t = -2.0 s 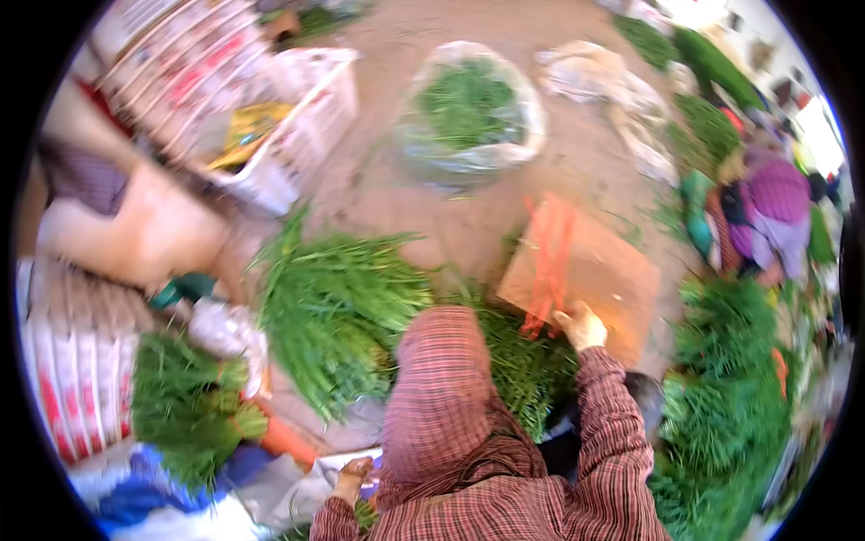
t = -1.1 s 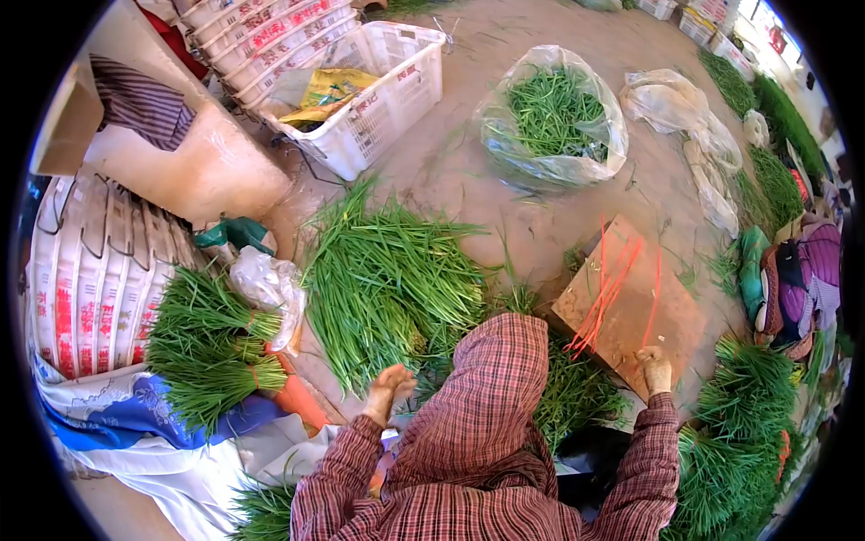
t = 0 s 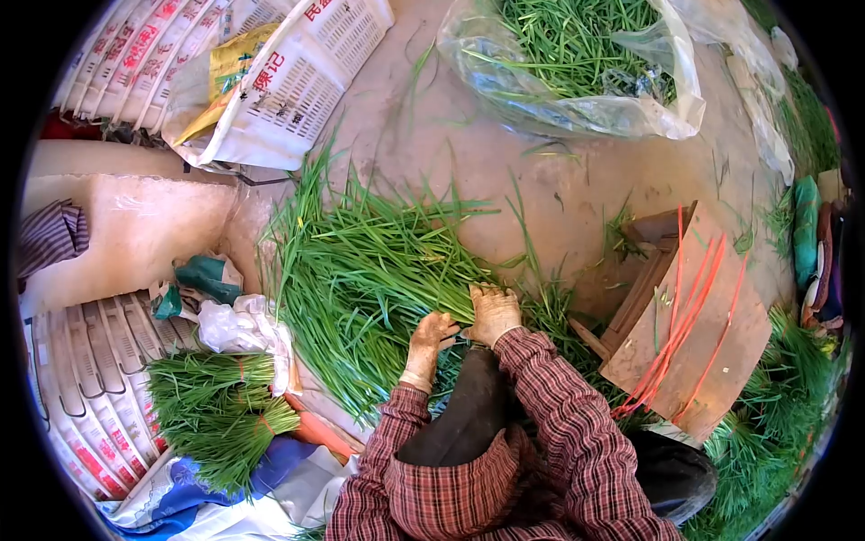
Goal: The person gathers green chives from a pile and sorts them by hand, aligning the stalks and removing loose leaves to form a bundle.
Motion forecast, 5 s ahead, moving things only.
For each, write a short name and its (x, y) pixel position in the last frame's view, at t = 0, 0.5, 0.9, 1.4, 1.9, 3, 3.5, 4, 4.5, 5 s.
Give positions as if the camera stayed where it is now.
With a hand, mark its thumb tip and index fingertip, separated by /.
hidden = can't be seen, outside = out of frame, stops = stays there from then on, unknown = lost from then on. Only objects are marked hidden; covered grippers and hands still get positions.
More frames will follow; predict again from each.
bunch of green chives: (419, 277) (415, 270) (425, 278) (422, 275) (429, 284) (415, 274) (421, 277) (473, 337) (582, 466) outside
left hand: (441, 317)/(441, 313) (418, 333)/(433, 329) (437, 324)/(447, 321) (435, 325)/(436, 329) (442, 334)/(453, 332) (464, 348)/(462, 348) (445, 309)/(460, 301) (466, 331)/(468, 320) (303, 440)/(304, 353) outside
right hand: (464, 336)/(477, 285) (456, 329)/(477, 292) (442, 328)/(479, 301) (446, 339)/(474, 302) (451, 323)/(453, 322) (462, 348)/(463, 289) (473, 346)/(473, 298) (555, 446)/(550, 387) (662, 505)/(675, 441) outside

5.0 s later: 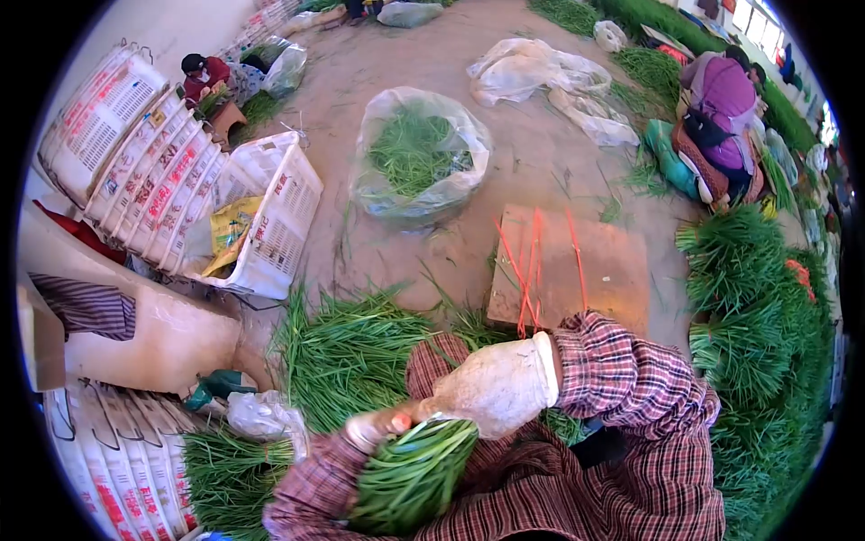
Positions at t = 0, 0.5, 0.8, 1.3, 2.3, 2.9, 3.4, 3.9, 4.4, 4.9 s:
bunch of green chives: (416, 469) (500, 454) (493, 450) (502, 453) (517, 480) (502, 464) (498, 453) (515, 460) (520, 463) (517, 431)
left hand: (432, 419)/(462, 391) (510, 438)/(523, 422) (511, 440)/(523, 429) (489, 451)/(509, 437) (523, 465)/(530, 435) (463, 445)/(489, 440) (455, 442)/(482, 439) (479, 448)/(504, 438) (482, 455)/(498, 437) (516, 426)/(499, 392)
right hand: (476, 424)/(436, 417) (600, 375)/(549, 329) (601, 357)/(564, 329) (625, 355)/(579, 325) (561, 434)/(552, 421) (585, 387)/(561, 355) (592, 413)/(596, 370) (563, 412)/(558, 403) (573, 422)/(573, 396) (558, 443)/(529, 418)

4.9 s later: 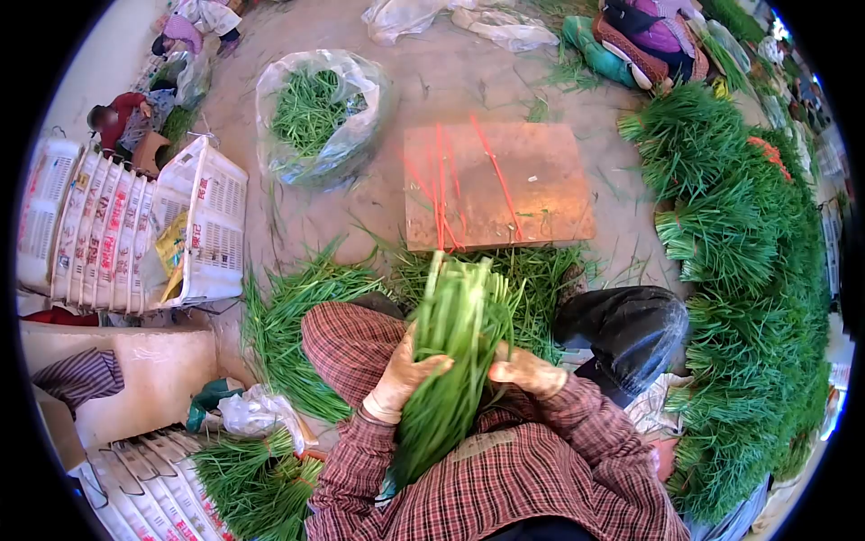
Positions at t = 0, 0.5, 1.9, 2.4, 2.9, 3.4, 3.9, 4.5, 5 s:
bunch of green chives: (450, 362) (459, 337) (351, 296) (408, 320) (418, 377) (412, 384) (424, 393) (423, 405) (413, 410)
left hand: (444, 358)/(426, 322) (432, 358)/(414, 280) (369, 340)/(385, 322) (421, 409)/(434, 380) (405, 475)/(411, 455) (411, 470)/(414, 449) (415, 474)/(415, 455) stops
right hand: (490, 371)/(467, 345) (479, 326)/(458, 301) (450, 362)/(436, 365) (452, 282)/(409, 285) (499, 232)/(488, 238) (448, 361)/(458, 306) (506, 282)/(519, 275) (438, 385)/(430, 334) (423, 400)/(424, 376)

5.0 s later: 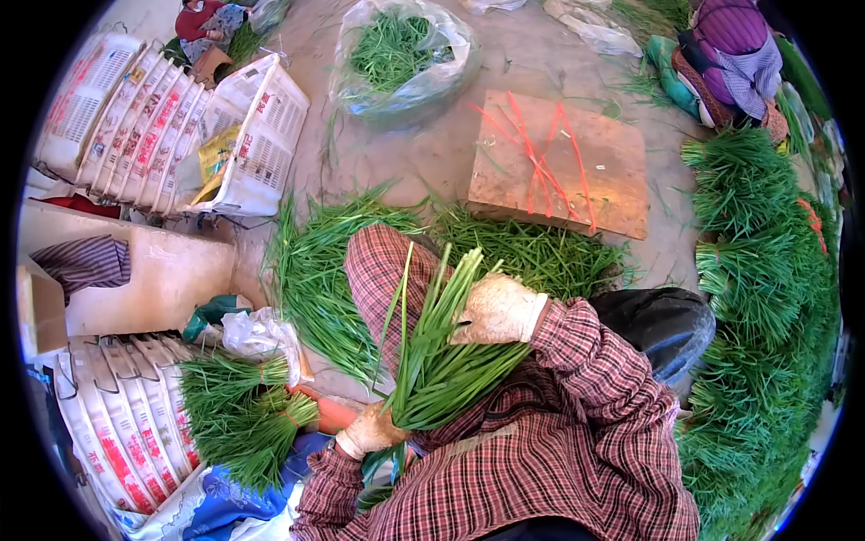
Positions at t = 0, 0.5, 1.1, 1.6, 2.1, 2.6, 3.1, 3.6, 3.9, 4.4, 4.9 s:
right hand: (458, 342)/(463, 319) (534, 242)/(538, 237) (503, 347)/(504, 326) (507, 306)/(505, 300) (568, 278)/(575, 255) (494, 319)/(481, 307) (528, 316)/(535, 295) (518, 355)/(525, 318) (503, 348)/(518, 299) (477, 340)/(483, 303) (515, 289)/(508, 294)

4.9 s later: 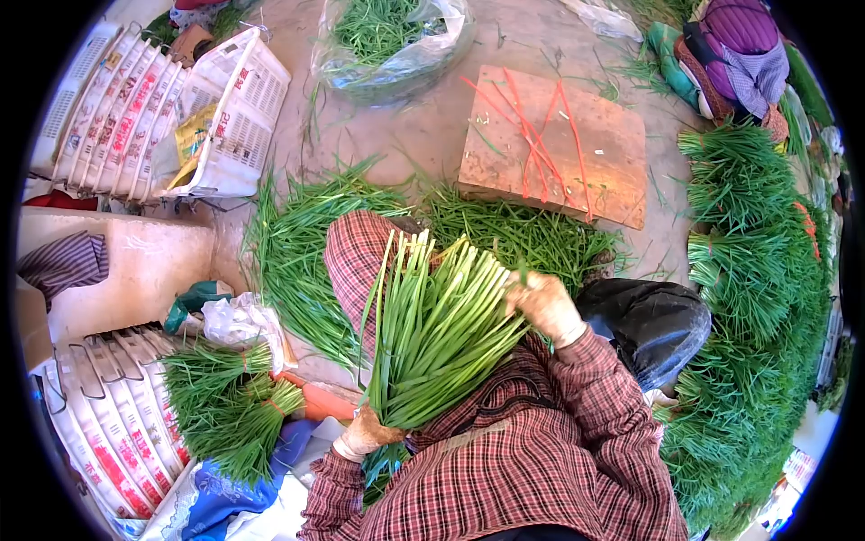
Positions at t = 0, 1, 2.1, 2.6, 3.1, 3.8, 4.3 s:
bunch of green chives: (430, 341) (430, 337) (433, 336) (435, 346) (451, 346) (436, 346) (434, 356)
left hand: (408, 425)/(413, 399) (403, 421)/(413, 396) (404, 422)/(410, 400) (408, 432)/(412, 400) (402, 434)/(406, 399) (354, 398)/(372, 351) (358, 401)/(383, 361)
right hand: (511, 283)/(502, 287) (504, 340)/(502, 308) (574, 281)/(579, 263) (443, 311)/(446, 251) (498, 255)/(501, 258) (524, 283)/(512, 244) (557, 253)/(558, 240)

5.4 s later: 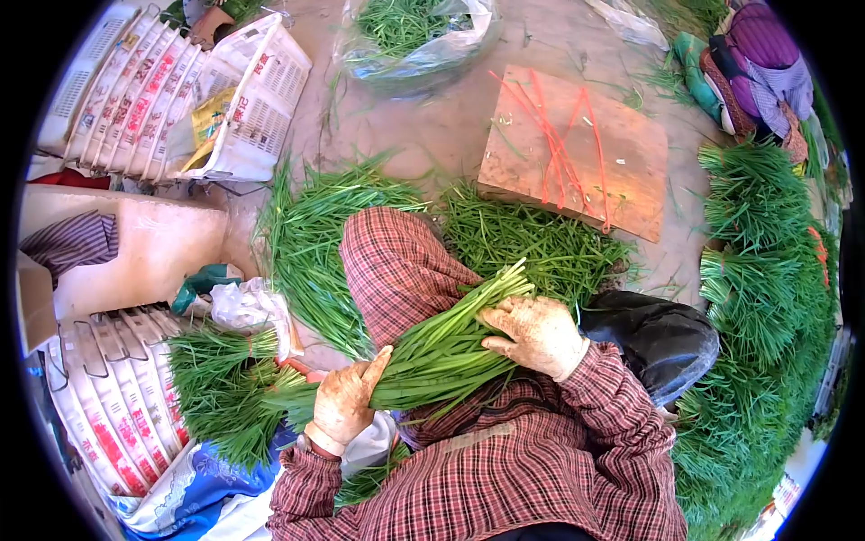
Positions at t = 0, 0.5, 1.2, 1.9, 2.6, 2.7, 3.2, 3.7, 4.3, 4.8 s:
bunch of green chives: (432, 358) (425, 358) (450, 342) (449, 333) stops
left hand: (374, 395)/(388, 348) (374, 391)/(374, 339) (381, 390)/(374, 343) (408, 398)/(380, 353) (410, 400)/(384, 352) (408, 400)/(383, 352) (402, 398)/(385, 353) (404, 399)/(383, 352) stops
right hand: (488, 347)/(485, 315) (471, 339)/(468, 326) (599, 287)/(608, 271) (530, 344)/(525, 313) (514, 341)/(517, 329) (512, 335)/(516, 324) (604, 282)/(609, 282) (535, 304)/(535, 301) (528, 343)/(522, 334) (532, 380)/(515, 370)

